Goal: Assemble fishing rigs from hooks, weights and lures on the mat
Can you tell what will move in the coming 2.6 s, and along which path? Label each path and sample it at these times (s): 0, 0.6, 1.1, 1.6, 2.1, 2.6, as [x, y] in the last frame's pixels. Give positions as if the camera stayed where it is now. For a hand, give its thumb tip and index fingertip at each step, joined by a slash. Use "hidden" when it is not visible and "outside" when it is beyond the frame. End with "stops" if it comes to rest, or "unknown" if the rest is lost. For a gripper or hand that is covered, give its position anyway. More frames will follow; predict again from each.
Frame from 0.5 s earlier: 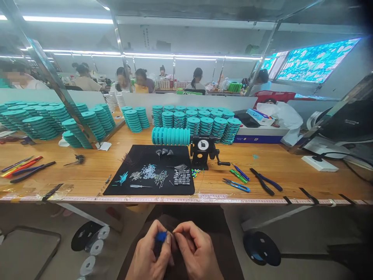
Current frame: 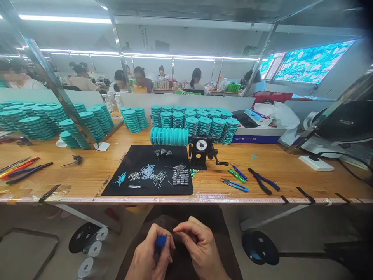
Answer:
small blue-handled threading needle: [161, 241] [163, 244] [166, 241] [166, 233] [163, 231] [164, 238]
left hand: [169, 236]/[170, 249] [172, 239]/[171, 247] [177, 239]/[172, 251] [174, 231]/[169, 245] [171, 226]/[172, 234] [172, 236]/[171, 240]

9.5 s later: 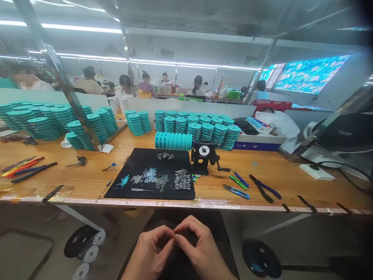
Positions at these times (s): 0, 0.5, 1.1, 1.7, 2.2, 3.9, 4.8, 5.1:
dark blue pen-shaped tool: [241, 178] [241, 178] [241, 178] [241, 178] [242, 173] [179, 226] [179, 222] [178, 221]
thin fishing line rig with small beads: [174, 235] [180, 240] [191, 227] [195, 233] hidden hidden [175, 214] [177, 223]
left hand: [178, 237]/[178, 246] [186, 245]/[180, 252] [191, 230]/[191, 232] [197, 234]/[195, 238] unknown
right hand: [177, 233]/[177, 238] [182, 240]/[179, 239] [197, 228]/[195, 237] [229, 192]/[227, 195] [241, 170]/[243, 170] [184, 232]/[173, 222] [185, 226]/[177, 218] [192, 228]/[179, 227]

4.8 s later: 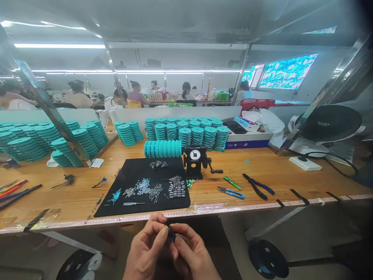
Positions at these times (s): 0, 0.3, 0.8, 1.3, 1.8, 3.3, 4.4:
dark blue pen-shaped tool: [172, 234] [171, 233] [170, 232] [169, 234] [167, 239] [173, 252] [170, 260]
thin fishing line rig with small beads: [167, 226] [169, 235] [167, 224] [162, 231] [160, 235] [165, 245] [164, 248]
left hand: [167, 227]/[167, 240] [167, 233]/[165, 246] [161, 228]/[166, 228] [161, 230]/[159, 240] [160, 236]/[159, 244] [164, 239]/[169, 224] [166, 249]/[171, 228]
right hand: [177, 237]/[170, 230] [184, 239]/[170, 240] [174, 234]/[166, 227] [171, 239]/[163, 237] [171, 243]/[163, 242] [174, 255]/[167, 248] [175, 260]/[164, 251]

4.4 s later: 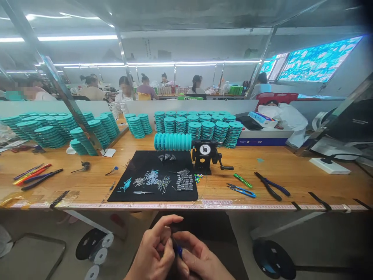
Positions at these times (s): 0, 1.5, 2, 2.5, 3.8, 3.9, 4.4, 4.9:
dark blue pen-shaped tool: [178, 250] [255, 181] stops
dark-handled pliers: [270, 185] [270, 185] [272, 182] [260, 193] [187, 232] [187, 232] [272, 190] [287, 188]
thin fishing line rig with small beads: [172, 237] [184, 228] [179, 223] [174, 218] [180, 227] [179, 225] [177, 216] [182, 219]
left hand: [173, 238]/[179, 219] [184, 234]/[183, 243] unknown
right hand: [183, 250]/[172, 240] [187, 235]/[182, 229] [263, 185]/[264, 186] [262, 191]/[249, 196] [190, 242]/[189, 258] [190, 241]/[189, 258] [263, 189]/[268, 201] [232, 198]/[230, 199]

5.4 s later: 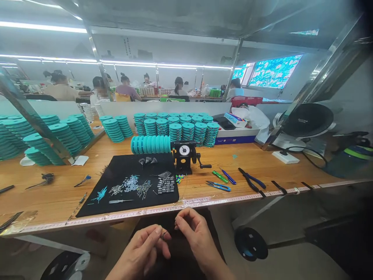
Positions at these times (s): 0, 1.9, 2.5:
green pen-shaped tool: [220, 177] [222, 171] [175, 229]
thin fishing line rig with small beads: [164, 230] [168, 229] [166, 239]
left hand: [165, 227]/[168, 241] [169, 224]/[167, 236] [168, 236]/[161, 249]
right hand: [177, 217]/[177, 225] [219, 173]/[220, 174] [175, 227]/[175, 241]

